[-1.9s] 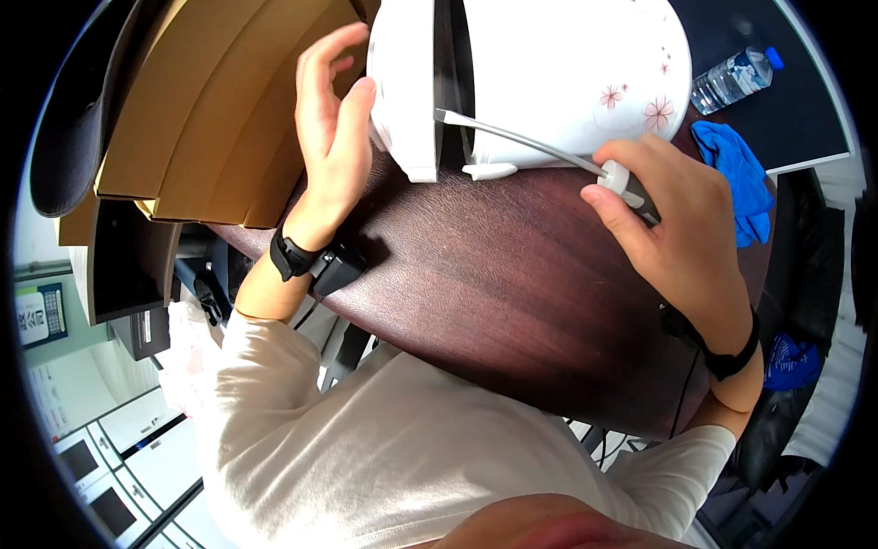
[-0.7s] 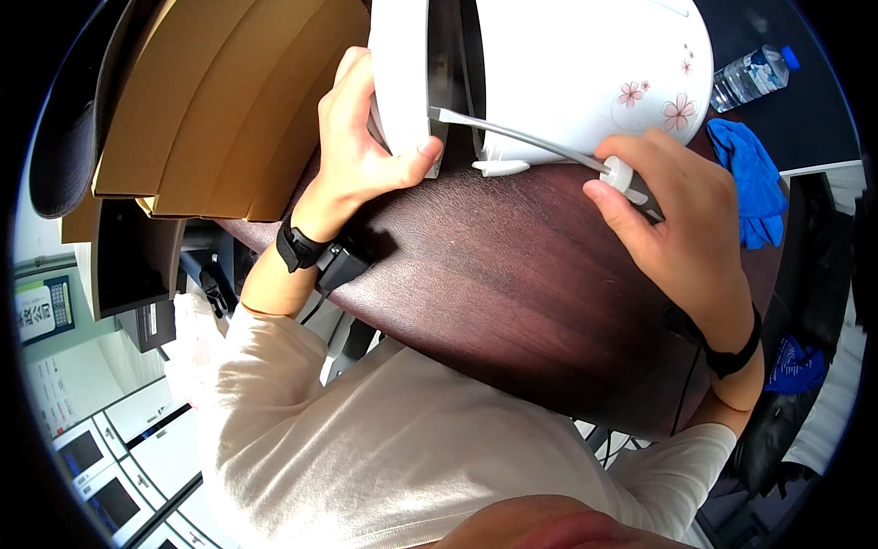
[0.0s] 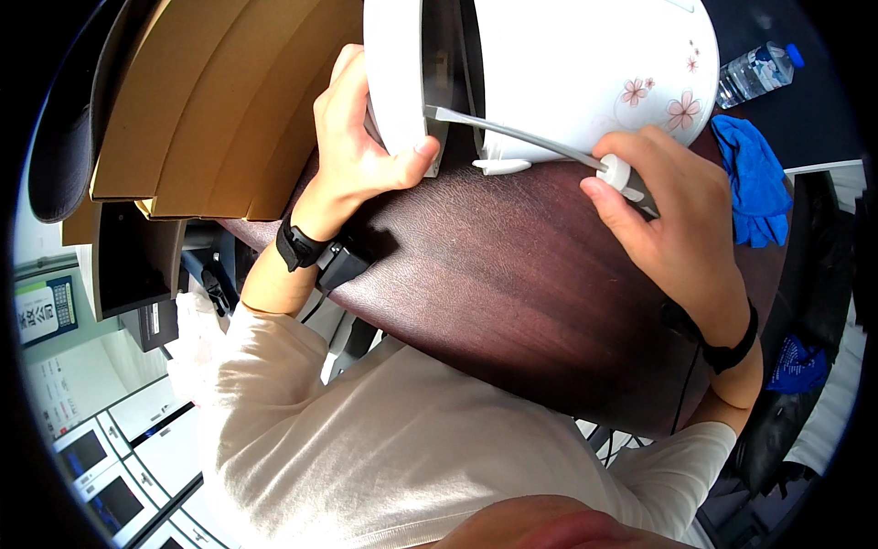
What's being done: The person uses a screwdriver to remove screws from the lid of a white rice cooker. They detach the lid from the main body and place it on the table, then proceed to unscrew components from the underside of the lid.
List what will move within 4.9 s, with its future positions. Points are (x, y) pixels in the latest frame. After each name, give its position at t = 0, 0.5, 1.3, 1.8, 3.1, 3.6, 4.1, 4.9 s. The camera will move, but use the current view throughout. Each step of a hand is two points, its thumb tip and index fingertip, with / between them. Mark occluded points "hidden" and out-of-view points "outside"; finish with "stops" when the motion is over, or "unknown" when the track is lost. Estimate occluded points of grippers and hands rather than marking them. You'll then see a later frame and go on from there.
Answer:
white rice cooker with hinged lid: (565, 71) (566, 74) (563, 76) (562, 74) (559, 58) (569, 36) (528, 48) (498, 68)
flathead screwdriver: (580, 158) (571, 154) (557, 145) (558, 150) (554, 145) (597, 100) (529, 167) (483, 189)
left hand: (441, 143)/(405, 61) (433, 142)/(397, 56) (380, 113)/(387, 50) (380, 115)/(385, 48) (440, 138)/(408, 52) (394, 129)/(358, 34) (303, 174)/(311, 92) (255, 169)/(313, 100)
right hand: (593, 186)/(608, 155) (581, 183)/(597, 148) (585, 176)/(566, 136) (588, 186)/(567, 139) (582, 181)/(565, 129) (611, 142)/(608, 82) (560, 200)/(560, 165) (511, 227)/(508, 189)

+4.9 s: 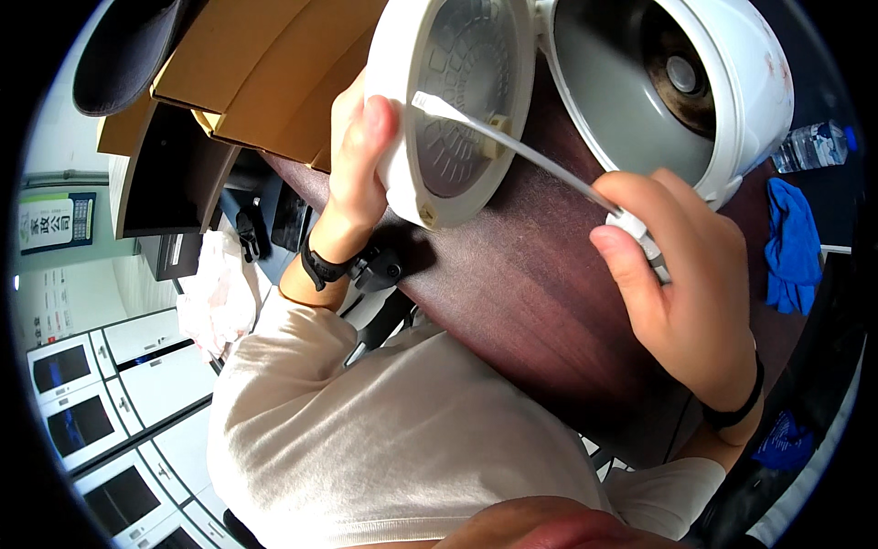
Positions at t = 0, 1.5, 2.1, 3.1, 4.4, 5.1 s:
white rice cooker with hinged lid: (645, 85) (645, 93) (656, 97) (707, 132) (717, 149) (716, 146)
flathead screwdriver: (587, 191) (601, 222) (656, 222) (786, 163) (673, 307) (659, 288)
left hand: (368, 105)/(423, 61) (399, 100)/(449, 65) (408, 107)/(451, 30) (336, 204)/(343, 111) (419, 315)/(430, 242) (420, 339)/(435, 213)
right hand: (605, 233)/(610, 197) (621, 267)/(622, 226) (677, 276)/(683, 238) (754, 207)/(789, 180) (666, 337)/(687, 316) (669, 318)/(668, 301)

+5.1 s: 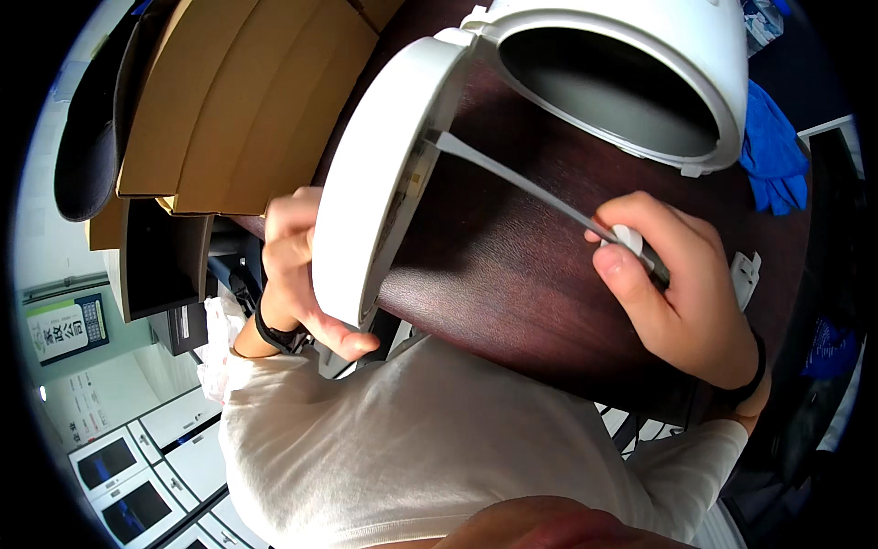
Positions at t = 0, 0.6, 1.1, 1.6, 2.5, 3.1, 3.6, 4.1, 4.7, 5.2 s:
white rice cooker with hinged lid: (604, 58) (575, 22) (599, 35) (627, 64) (633, 68) (635, 74) (644, 79) (647, 83) stops
flathead screwdriver: (587, 222) (609, 148) (615, 174) (606, 204) (606, 197) (593, 205) (600, 204) (588, 169) (586, 163) (599, 175)
left hand: (376, 339)/(343, 222) (322, 149)/(347, 45) (364, 213)/(387, 37) (385, 269)/(399, 70) (382, 281)/(391, 80) (390, 293)/(378, 84) (398, 289)/(376, 68) (446, 303)/(371, 78) (429, 310)/(372, 83) (400, 312)/(378, 99)
right hand: (606, 250)/(606, 233) (614, 171)/(621, 173) (627, 200)/(619, 205) (619, 234)/(613, 234) (619, 222)/(613, 228) (596, 232)/(608, 236) (601, 229)/(617, 226) (589, 195)/(602, 198) (585, 185)/(596, 197) (598, 200)/(617, 217)

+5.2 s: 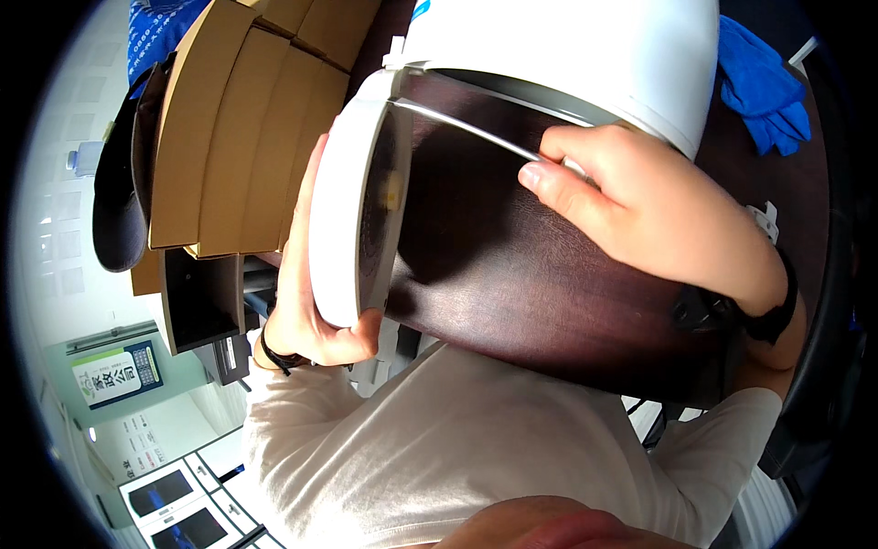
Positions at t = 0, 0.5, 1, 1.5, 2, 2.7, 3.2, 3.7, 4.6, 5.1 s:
white rice cooker with hinged lid: (556, 52) (559, 47) (555, 52) (534, 35) (431, 56) (466, 36) (347, 105) (350, 88) (569, 72) (612, 107)
flathead screwdriver: (532, 156) (539, 166) (541, 187) (564, 174) (644, 51) outside outside (695, 108) (778, 276) (768, 311)
left hand: (369, 315)/(316, 147) (370, 314)/(335, 148) (377, 319)/(342, 152) (379, 305)/(343, 144) (287, 174)/(327, 106) (299, 211)/(313, 178) unknown
right hand: (533, 182)/(568, 194) (537, 194)/(576, 202) (533, 214)/(576, 218) (563, 201)/(603, 199) (630, 82)/(655, 89) (627, 17)/(651, 24) outside/(645, 20) (680, 145)/(690, 159) (750, 311)/(756, 300) (753, 329)/(747, 334)

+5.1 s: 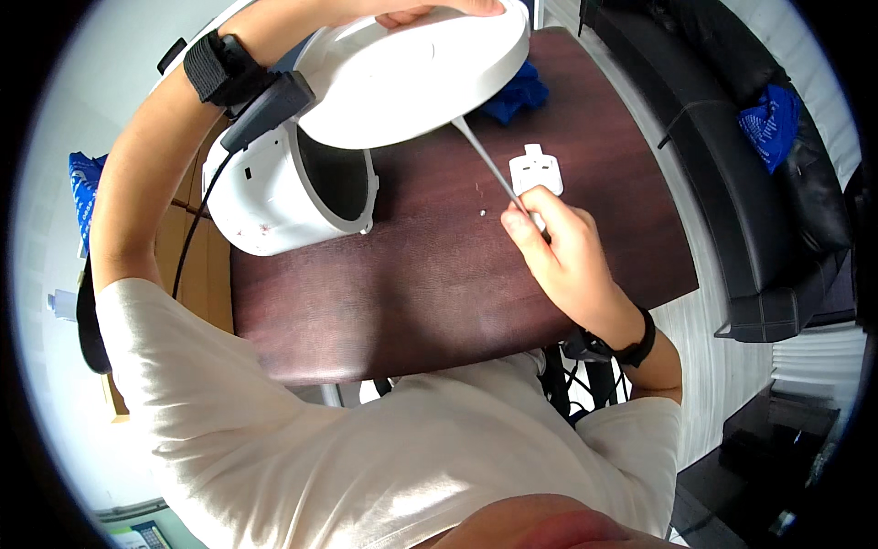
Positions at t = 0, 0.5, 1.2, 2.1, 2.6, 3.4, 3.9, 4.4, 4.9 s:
flathead screwdriver: (512, 195) (496, 173) (518, 179) (515, 181) (522, 177) (528, 178) (526, 167) (521, 180) (530, 151)
left hand: (502, 2)/(460, 4) outside outside (503, 3)/outside outside outside stops
right hand: (502, 214)/(517, 225) (493, 183)/(499, 227) (522, 170)/(523, 225) (509, 190)/(526, 212) (517, 189)/(533, 209) (525, 190)/(536, 214) (525, 177)/(529, 204) (526, 173)/(524, 227) (528, 160)/(540, 184)

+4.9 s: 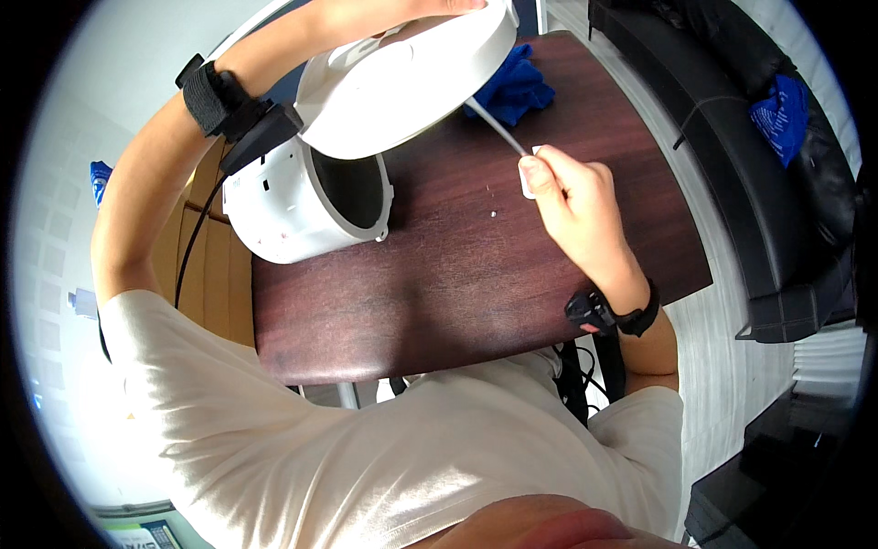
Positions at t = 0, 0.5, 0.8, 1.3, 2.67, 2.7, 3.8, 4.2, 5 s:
flathead screwdriver: (524, 154) (529, 142) (521, 145) (539, 134) (531, 142) (530, 143) (541, 159) (532, 168) (526, 156)
left hand: (484, 0)/outside outside outside outside (480, 3)/(437, 1) (480, 3)/(438, 1) (488, 28)/(445, 16) (484, 20)/(445, 13) (486, 20)/(445, 12)
right hand: (521, 163)/(537, 185) (525, 149)/(536, 179) (525, 151)/(533, 200) (539, 139)/(553, 159) (527, 153)/(554, 176) (529, 154)/(555, 176) (541, 167)/(551, 203) (534, 178)/(545, 210) (529, 162)/(540, 197)

